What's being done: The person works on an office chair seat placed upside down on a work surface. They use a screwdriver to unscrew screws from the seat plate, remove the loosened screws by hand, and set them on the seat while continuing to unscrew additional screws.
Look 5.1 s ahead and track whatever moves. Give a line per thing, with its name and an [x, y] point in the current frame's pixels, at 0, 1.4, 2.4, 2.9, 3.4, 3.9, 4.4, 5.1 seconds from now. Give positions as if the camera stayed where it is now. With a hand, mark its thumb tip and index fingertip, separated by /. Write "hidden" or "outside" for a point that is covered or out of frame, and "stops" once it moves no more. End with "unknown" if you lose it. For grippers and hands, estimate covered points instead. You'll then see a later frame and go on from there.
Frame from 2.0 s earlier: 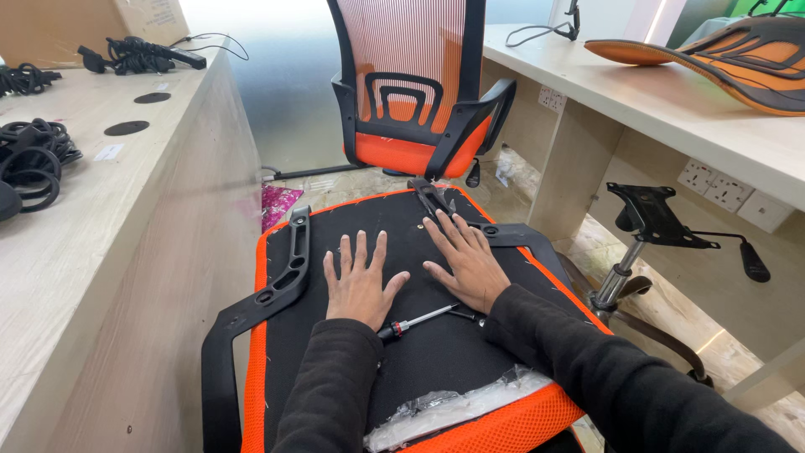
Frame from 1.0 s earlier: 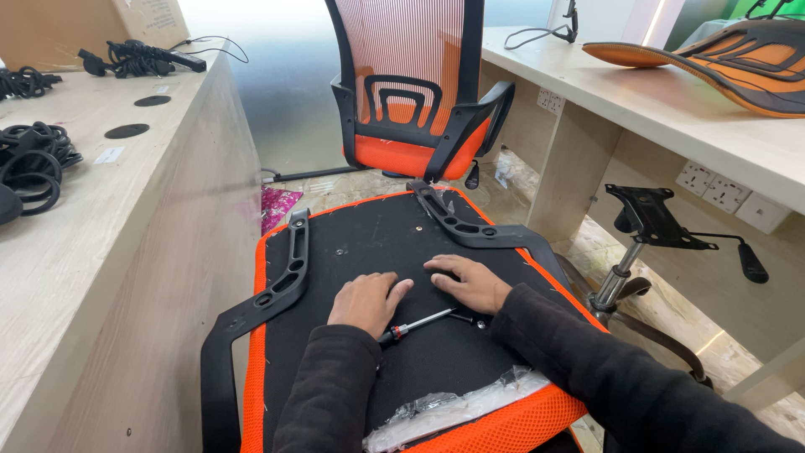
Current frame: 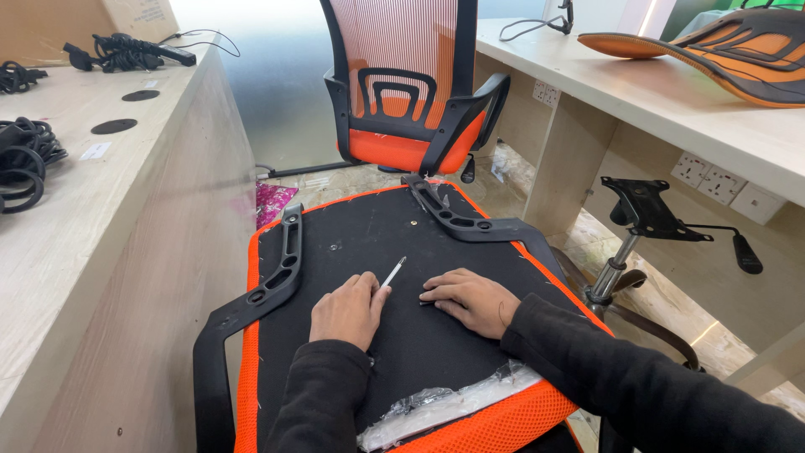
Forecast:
red and black screwdriver: [382, 287] [521, 236] [509, 244] [488, 247] [480, 241] [483, 247] [488, 247] [490, 246]
left hand: [387, 289]/[371, 295] [470, 294]/[443, 261] [448, 301]/[456, 280] [493, 313]/[489, 312] [496, 319]/[481, 314] [498, 322]/[475, 321] [497, 321]/[483, 315] [490, 321]/[479, 313]
right hand: [440, 308]/[426, 299] [518, 224]/[494, 234] [505, 228]/[496, 239] [499, 235]/[471, 242] [484, 249]/[475, 240] [478, 271]/[469, 257] [478, 286]/[475, 279] [484, 288]/[481, 277]

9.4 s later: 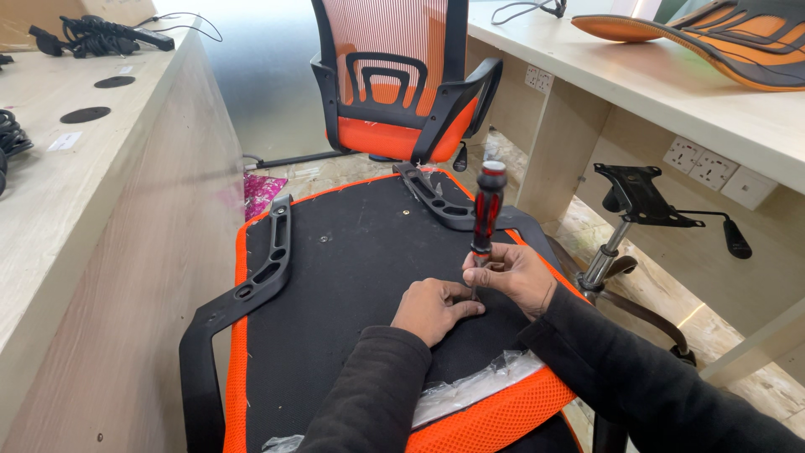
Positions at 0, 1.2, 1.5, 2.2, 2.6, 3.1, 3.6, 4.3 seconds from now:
right hand: [470, 277]/[468, 266] [468, 276]/[470, 264] [470, 272]/[466, 269] [472, 274]/[474, 262] [473, 273]/[467, 266] [478, 264]/[470, 263] [481, 263]/[476, 255] [472, 272]/[469, 262]

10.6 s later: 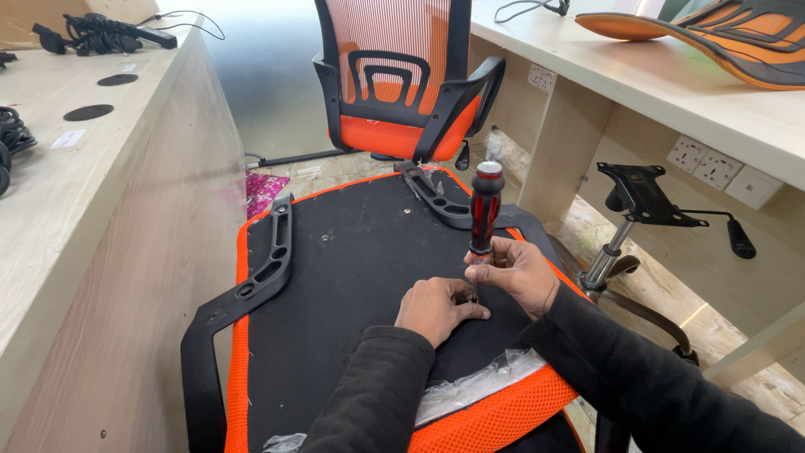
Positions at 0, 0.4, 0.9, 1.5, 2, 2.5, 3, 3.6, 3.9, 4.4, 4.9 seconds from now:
red and black screwdriver: [482, 230] [477, 224] [482, 219] [483, 218] [484, 219] [482, 222] [435, 295] stops
left hand: [488, 314]/[474, 302] [487, 312]/[477, 305] [487, 313]/[477, 304] [486, 311]/[478, 303] [487, 312]/[481, 302] [491, 315]/[469, 304] [480, 291]/[471, 273] [460, 281]/[438, 283] [455, 275]/[437, 282] stops
right hand: [472, 273]/[472, 262] [472, 271]/[468, 264] [476, 262]/[470, 260] [474, 268]/[470, 261] [478, 259]/[468, 260] [478, 263]/[470, 263] [482, 293]/[469, 281] [468, 310]/[484, 306] [467, 303]/[466, 294] [476, 309]/[479, 301] [473, 308]/[462, 305]

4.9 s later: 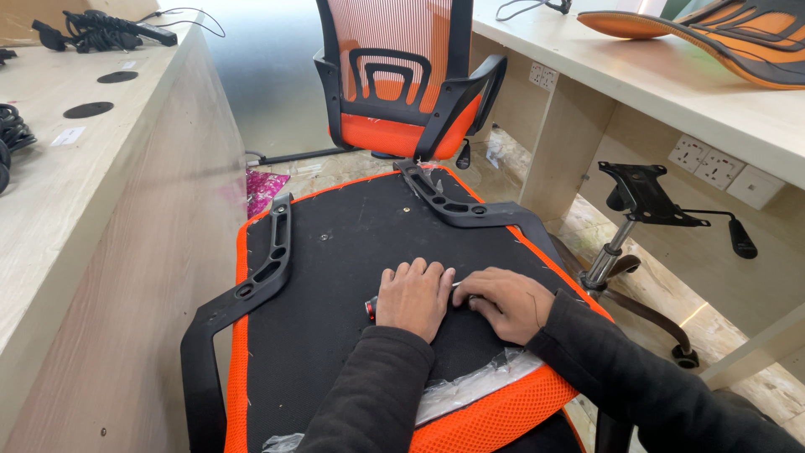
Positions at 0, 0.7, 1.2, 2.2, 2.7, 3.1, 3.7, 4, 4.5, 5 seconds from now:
right hand: [472, 307]/[461, 304] [471, 313]/[474, 296] [470, 314]/[456, 317] [468, 312]/[462, 295] [472, 314]/[461, 317] [467, 312]/[462, 292] [465, 317]/[460, 315] [468, 312]/[461, 311] [472, 309]/[477, 301] [469, 307]/[462, 307]

